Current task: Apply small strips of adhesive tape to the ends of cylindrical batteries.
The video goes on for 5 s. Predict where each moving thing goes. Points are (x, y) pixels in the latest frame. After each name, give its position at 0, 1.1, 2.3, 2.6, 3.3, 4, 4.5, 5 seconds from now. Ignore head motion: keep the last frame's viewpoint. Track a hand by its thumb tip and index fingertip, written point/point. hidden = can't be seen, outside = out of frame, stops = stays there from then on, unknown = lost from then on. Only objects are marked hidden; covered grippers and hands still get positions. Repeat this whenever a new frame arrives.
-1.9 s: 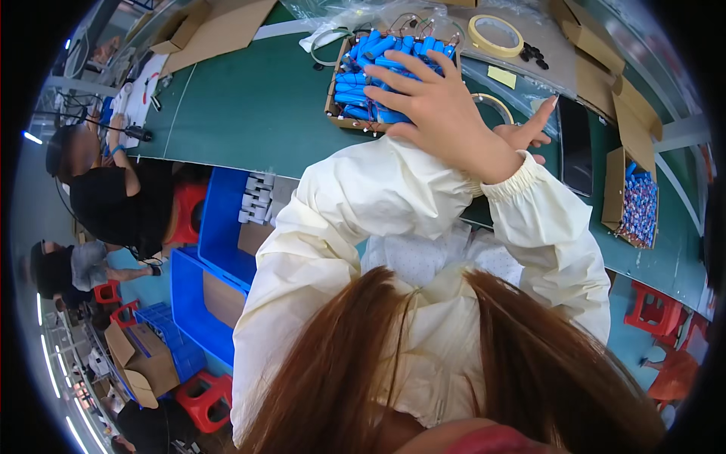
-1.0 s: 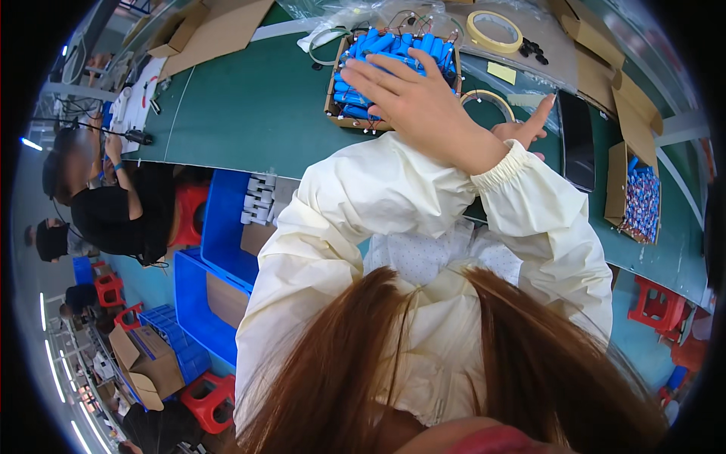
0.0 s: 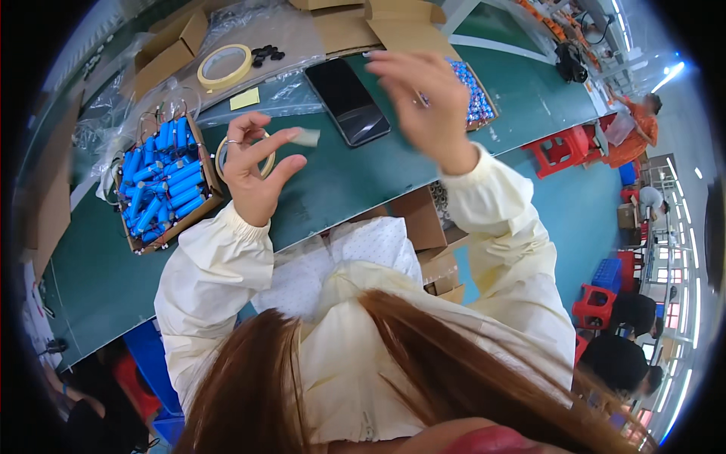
long masking tape strip: (304, 136) (288, 96) (309, 145) (313, 149) (317, 141) (285, 121) (281, 94) (290, 94)
blue wired battery: hidden (393, 71) (278, 163) (278, 161) (280, 162) (291, 182) stops
small masking tape piece: hidden hidden hidden hidden (360, 126) (301, 176) stops
left hand: (300, 158)/(289, 130) (309, 165)/(283, 92) (312, 157)/(316, 140) (313, 156)/(314, 147) (318, 164)/(318, 138) (333, 179)/(261, 92) (344, 181)/(295, 90) (348, 186)/(304, 87)
right hand: (392, 79)/(378, 66) (413, 55)/(414, 50) (317, 136)/(310, 127) (323, 141)/(322, 136) (364, 128)/(361, 120) (310, 180)/(300, 170) (333, 160)/(325, 154) (330, 154)/(321, 146)

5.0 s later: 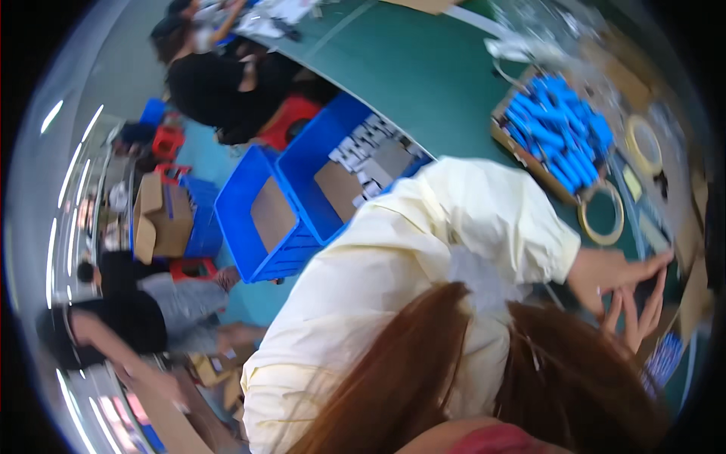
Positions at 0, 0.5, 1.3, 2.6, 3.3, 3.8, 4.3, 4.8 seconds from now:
long masking tape strip: (655, 235) (652, 228) (647, 217) (647, 229) (648, 223) (627, 262) (605, 292) (606, 291)
blue wired battery: (605, 275) (604, 277) (595, 284) (596, 281) (603, 278) (638, 190) (598, 152) (586, 152)
small masking tape piece: (609, 278) (608, 276) (600, 289) (598, 283) (607, 278) (650, 181) (610, 144) (595, 146)
left hand: (600, 311)/(662, 246) (596, 307)/(645, 211) (593, 319)/(632, 205) (593, 323)/(640, 203) (589, 329)/(636, 202) (602, 309)/(639, 278) (598, 309)/(615, 295) (594, 310)/(610, 301)
right hand: (622, 289)/(626, 279) (605, 284)/(619, 269) (598, 294)/(603, 280) (595, 286)/(604, 276) (600, 284)/(608, 270) (656, 189)/(654, 174) (610, 148)/(608, 141) (594, 151)/(591, 144)

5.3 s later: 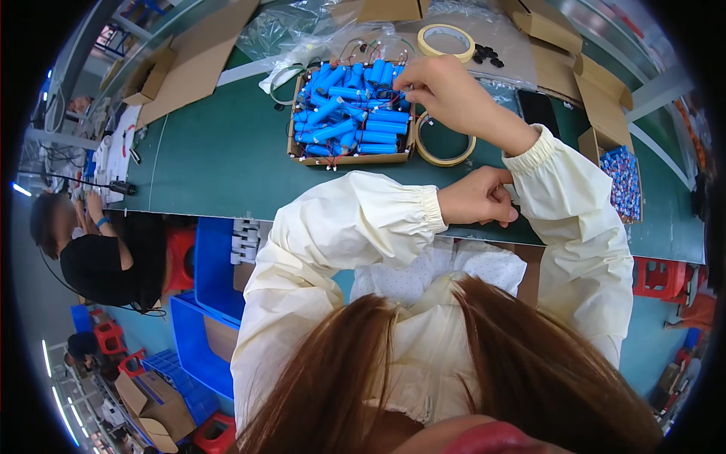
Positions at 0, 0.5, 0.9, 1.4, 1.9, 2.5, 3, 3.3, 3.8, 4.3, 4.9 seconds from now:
long masking tape strip: (512, 193) (511, 194) (512, 195) (513, 196) (514, 197) (521, 182) (491, 184) (488, 190) (476, 197) (472, 203) (497, 200)
left hand: (513, 219)/(517, 203) (513, 221)/(515, 205) (510, 222)/(514, 206) (510, 224)/(519, 208) (514, 224)/(528, 202) (509, 201)/(520, 174) (503, 183)/(511, 146) (503, 186)/(512, 135) (505, 180)/(503, 178) (499, 186)/(498, 189) (503, 190)/(511, 182)
right hand: (409, 94)/(402, 86) (419, 98)/(405, 91) (428, 111)/(408, 100) (416, 117)/(406, 110) (445, 92)/(418, 81) (538, 176)/(531, 161) (526, 166)/(524, 153) (520, 174)/(522, 168) (516, 176)/(519, 173) (513, 189)/(516, 188) (629, 157)/(647, 142)

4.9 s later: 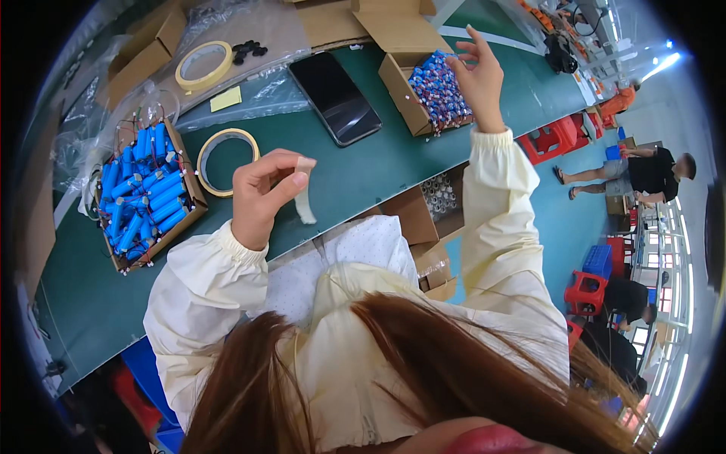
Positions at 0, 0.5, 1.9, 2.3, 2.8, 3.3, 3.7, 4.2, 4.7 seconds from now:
long masking tape strip: (303, 193) (300, 128) (264, 106) (257, 124) (267, 129) (274, 130) (278, 128) (265, 126) (272, 109)
blue wired battery: hidden (442, 30) (319, 172) (308, 180) (310, 179) (314, 180) (317, 182) (320, 189) (323, 187)
small masking tape piece: hidden hidden (362, 163) (333, 169) (334, 166) (337, 167) (332, 173) (334, 181) hidden
left hand: (303, 179)/(309, 165) (297, 173)/(282, 115) (314, 186)/(249, 109) (310, 196)/(218, 133) (312, 199)/(229, 125) (312, 205)/(243, 123) (314, 203)/(242, 126) (313, 211)/(251, 126) (316, 190)/(277, 116)
right hand: (448, 56)/(462, 31) (460, 19)/(469, 3) (365, 165)/(363, 162) (339, 167)/(335, 166) (345, 170)/(335, 162) (345, 175)/(337, 159) (341, 178)/(332, 161) (337, 201)/(323, 150) (325, 181)/(305, 175)

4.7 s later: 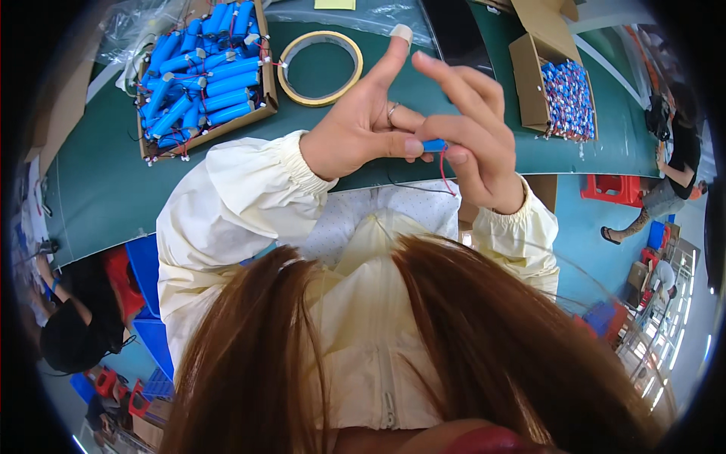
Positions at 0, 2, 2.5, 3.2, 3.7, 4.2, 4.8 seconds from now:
long masking tape strip: (402, 34) (409, 136) (393, 140) (384, 154) (388, 147) (385, 147) (383, 117)
blue wired battery: (431, 145) hidden (244, 24) (210, 51) (224, 60) (223, 72) hidden
left hand: (425, 145)/(397, 44) (432, 132)/(431, 116) (423, 102)/(429, 110) (424, 119)/(432, 112) (421, 120)/(422, 124) (415, 123)/(427, 93) (408, 99)/(412, 86)
right hand: (440, 142)/(420, 124) (138, 104)/(148, 66) (199, 34)/(220, 23) (208, 66)/(210, 44) (226, 53)/(221, 33) (234, 60)/(232, 54) outside

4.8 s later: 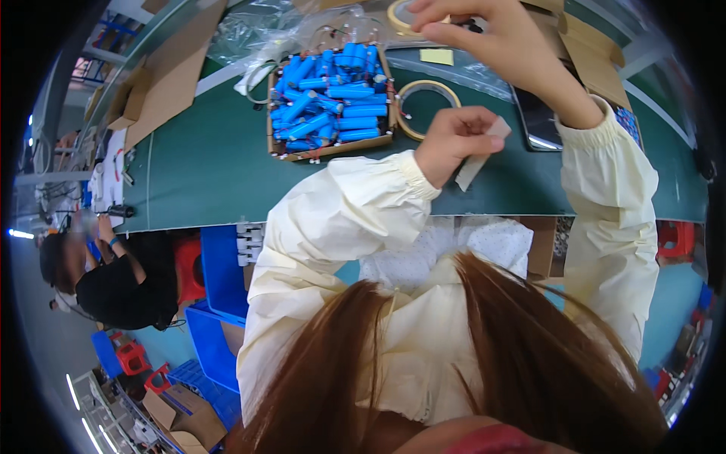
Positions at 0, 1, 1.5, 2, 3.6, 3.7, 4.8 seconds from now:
long masking tape strip: (480, 154) (473, 162) (472, 170) (480, 171) (470, 78) (468, 81) (479, 85)
left hand: (499, 142)/(502, 132) (497, 142)/(499, 133) (503, 146)/(502, 146) (493, 157)/(501, 145) (506, 158)/(457, 69) (505, 156)/(456, 68) (504, 160)/(451, 74)
right hand: (426, 39)/(423, 28) (508, 131)/(508, 123) (514, 142)/(514, 140) (608, 137)/(610, 123) (559, 142)/(576, 102) (561, 144)/(578, 104) (536, 156)/(523, 142)

